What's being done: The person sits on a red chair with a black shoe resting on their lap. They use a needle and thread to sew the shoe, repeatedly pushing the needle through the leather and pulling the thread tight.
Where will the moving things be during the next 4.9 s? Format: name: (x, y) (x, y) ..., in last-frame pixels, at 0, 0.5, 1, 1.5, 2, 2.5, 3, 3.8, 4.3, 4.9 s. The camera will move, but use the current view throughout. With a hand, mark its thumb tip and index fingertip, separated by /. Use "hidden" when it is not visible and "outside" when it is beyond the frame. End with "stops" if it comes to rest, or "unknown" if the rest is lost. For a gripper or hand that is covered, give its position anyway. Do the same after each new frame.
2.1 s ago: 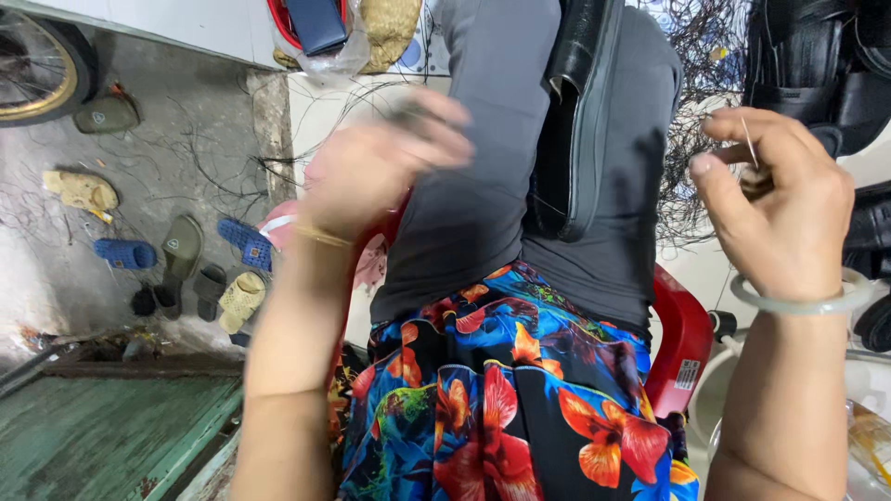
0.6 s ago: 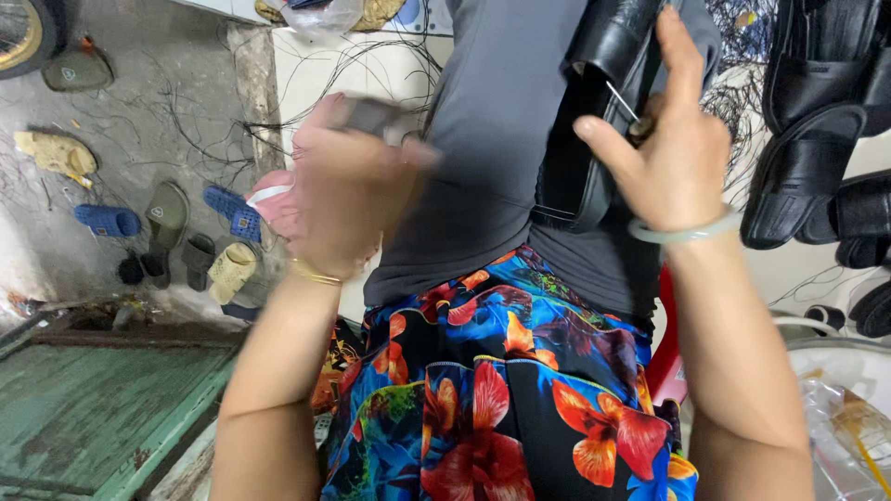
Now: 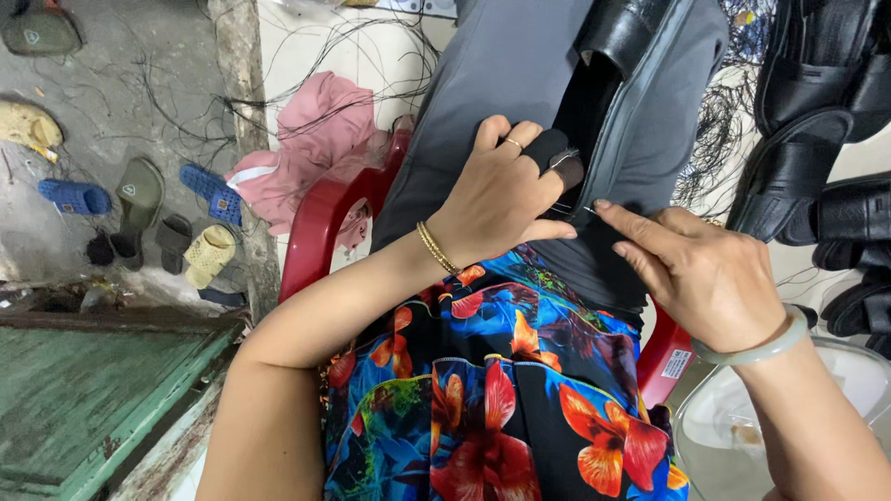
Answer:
black leather slide sandal: (615, 97) (613, 99) (607, 96) (604, 105) (597, 99) (598, 94) (608, 79) stops
sewing awl needle: (596, 213) (594, 207) (588, 198) (602, 208) (628, 249) (655, 294) (635, 249) (641, 225) (770, 244) (606, 190)
black sewing thread: (560, 206) (563, 151) (577, 145) (571, 200) (567, 153) (601, 234) (504, 108) (558, 167) (550, 175) (499, 156)
left hand: (571, 235)/(537, 188) (574, 233)/(537, 183) (565, 227)/(555, 164) (549, 271)/(545, 267) (547, 232)/(550, 186) (537, 163)/(592, 154) (554, 219)/(544, 224) (513, 83)/(522, 116) (435, 0)/(454, 41) (342, 74)/(292, 117)
right hand: (623, 246)/(606, 204) (626, 243)/(607, 197) (596, 214)/(604, 207) (606, 225)/(627, 219) (636, 232)/(602, 176) (665, 305)/(648, 253) (590, 237)/(592, 241) (630, 223)/(636, 197) (721, 227)/(704, 256) (648, 232)/(625, 183)

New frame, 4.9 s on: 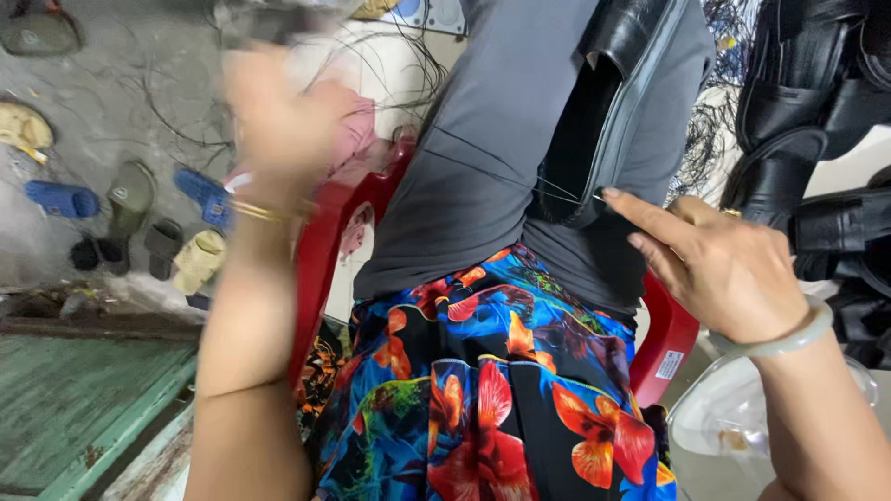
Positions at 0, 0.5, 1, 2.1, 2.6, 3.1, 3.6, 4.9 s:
sewing awl needle: (603, 199) (601, 207) (594, 201) hidden (688, 232) hidden hidden (604, 200)
black sewing thread: (501, 164) (567, 202) (582, 151) (634, 220) (567, 182) (541, 151) (607, 214) (577, 191)
left hand: (354, 82)/(304, 121) (579, 245)/(540, 184) (571, 241)/(559, 170) (573, 205)/(540, 201) (506, 106)/(479, 104) (634, 260)/(619, 252) (532, 142)/(563, 143) (548, 177)/(536, 126)
right hand: (642, 240)/(621, 193) (637, 246)/(615, 198) (605, 223)/(611, 203) (710, 275)/(683, 217) (658, 232)/(663, 235) (629, 245)/(597, 248) (663, 217)/(669, 176) (653, 237)/(626, 193)

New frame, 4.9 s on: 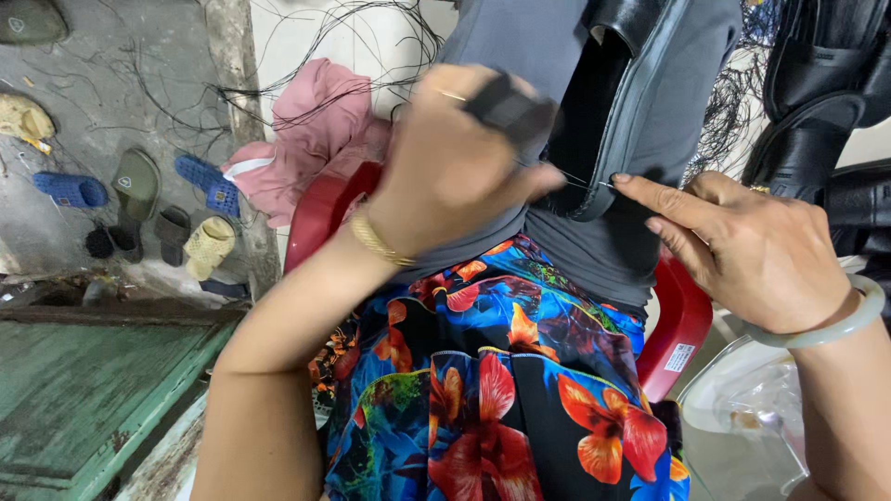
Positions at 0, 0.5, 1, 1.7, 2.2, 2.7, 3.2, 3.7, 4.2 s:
sewing awl needle: (607, 185) (605, 187) (596, 186) (602, 197) (601, 199) (627, 209) (707, 273) hidden hidden
black sewing thread: (574, 181) (577, 132) (585, 135) (553, 173) (570, 185) (608, 202) (559, 176) (527, 116) (557, 193)
left hand: (542, 168)/(529, 110) (582, 226)/(551, 153) (573, 223)/(560, 152) (497, 105)/(510, 57) (564, 196)/(575, 184) (562, 214)/(547, 194) (526, 140)/(493, 160) (577, 215)/(547, 222) (505, 249)/(438, 233)
right hand: (660, 223)/(630, 177) (655, 223)/(626, 179) (610, 207)/(616, 191) (603, 214)/(611, 168) (598, 214)/(603, 159) (662, 236)/(622, 165) (659, 263)/(654, 279) (628, 207)/(602, 204) (802, 156)/(809, 132)

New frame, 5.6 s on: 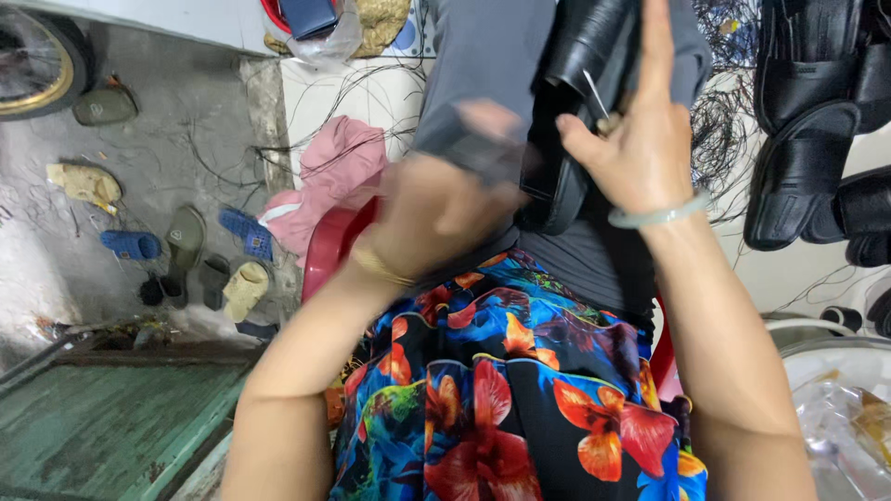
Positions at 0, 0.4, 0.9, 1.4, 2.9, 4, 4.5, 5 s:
black leather slide sandal: (582, 97) (577, 117) (577, 116) (575, 115) (576, 107) (584, 83) (586, 91) (580, 113)
sewing awl needle: (601, 111) (605, 158) (564, 222) (557, 217) hidden (624, 235) (630, 227) (636, 219)
black sewing thread: (529, 192) (414, 206) (537, 179) (541, 177) (548, 187) (488, 136) (599, 212) (539, 207)
left hand: (480, 190)/(477, 145) (291, 190)/(270, 197) (549, 254)/(518, 204) (533, 250)/(513, 200) (540, 235)/(558, 196) (502, 198)/(479, 212) (523, 224)/(482, 227) (468, 169)/(437, 169)
right hand: (571, 126)/outside (565, 170)/(661, 72) (597, 252)/(577, 215) (584, 243)/(567, 213) (625, 254)/(582, 202) (584, 227)/(585, 226) (782, 209)/(804, 176) (597, 209)/(603, 211)

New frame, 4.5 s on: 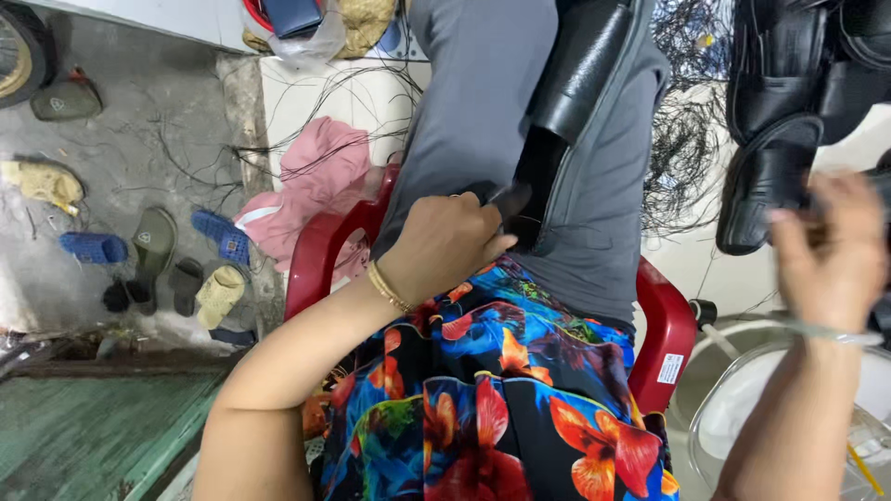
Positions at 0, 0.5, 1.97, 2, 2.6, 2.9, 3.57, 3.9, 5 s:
black leather slide sandal: (574, 111) (567, 131) (588, 127) (592, 127) (549, 153) (549, 153) (569, 159) stops
sewing awl needle: (615, 242) (619, 234) (638, 142) (634, 137) (627, 193) (623, 228) (549, 256) stops
black sewing thread: (585, 227) (528, 222) (503, 93) (499, 94) (500, 208) (441, 212) (517, 250) (516, 250) (525, 243)
left hand: (513, 239)/(472, 241) (459, 184)/(429, 184) (425, 173)/(361, 134) (500, 217)/(443, 172) (476, 218)/(482, 219) (252, 136)/(198, 153) (528, 286)/(486, 240) (529, 285)/(490, 235) (525, 288)/(504, 226)
right hand: (752, 226)/(771, 195) (582, 223)/(588, 226) (575, 164)/(711, 48) (574, 162)/(705, 42) (592, 195)/(641, 120) (650, 271)/(642, 222) (589, 286)/(564, 248) (583, 284)/(559, 247) (562, 272)/(559, 257)

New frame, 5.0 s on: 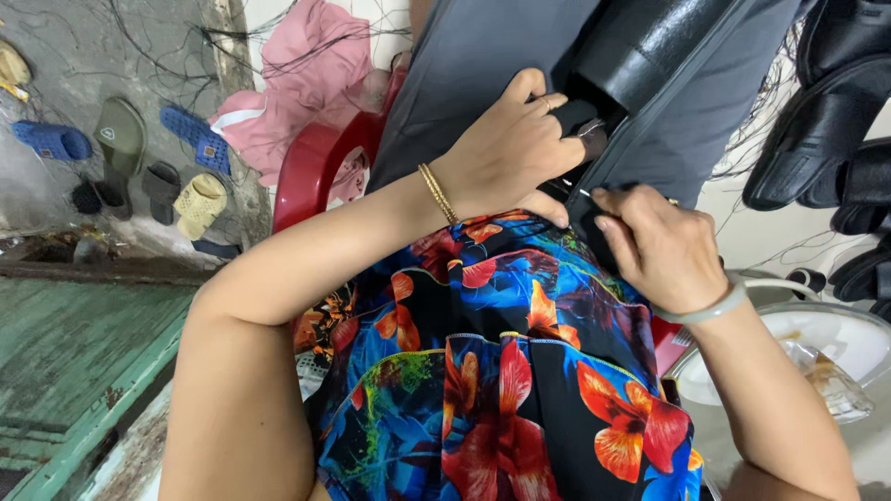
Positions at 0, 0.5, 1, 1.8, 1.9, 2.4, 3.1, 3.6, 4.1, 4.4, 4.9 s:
sewing awl needle: (588, 193) (595, 199) (612, 209) (600, 201) (600, 203) (696, 269) (679, 225) (670, 221) (662, 218) (657, 216) (629, 219)
black sewing thread: (568, 181) (575, 188) (584, 191) (571, 185) (563, 192) (631, 235) (576, 169) (582, 167) (526, 87) (558, 171) (582, 171)
left hand: (558, 233)/(549, 158) (557, 263)/(548, 243) (560, 192)/(549, 193) (561, 209)/(543, 199) (549, 204)/(540, 187) (572, 207)/(608, 181) (543, 111)/(490, 138) (606, 280)/(596, 265) (569, 198)/(518, 192) (484, 95)/(438, 105) (633, 44)/(604, 66)
right hand: (605, 220)/(603, 201) (602, 220)/(618, 205) (607, 223)/(629, 158) (603, 211)/(615, 156) (600, 216)/(616, 159) (711, 298)/(701, 233) (644, 228)/(641, 215) (637, 258)/(600, 224) (655, 213)/(661, 191) (627, 196)/(638, 215) (602, 197)/(603, 223)

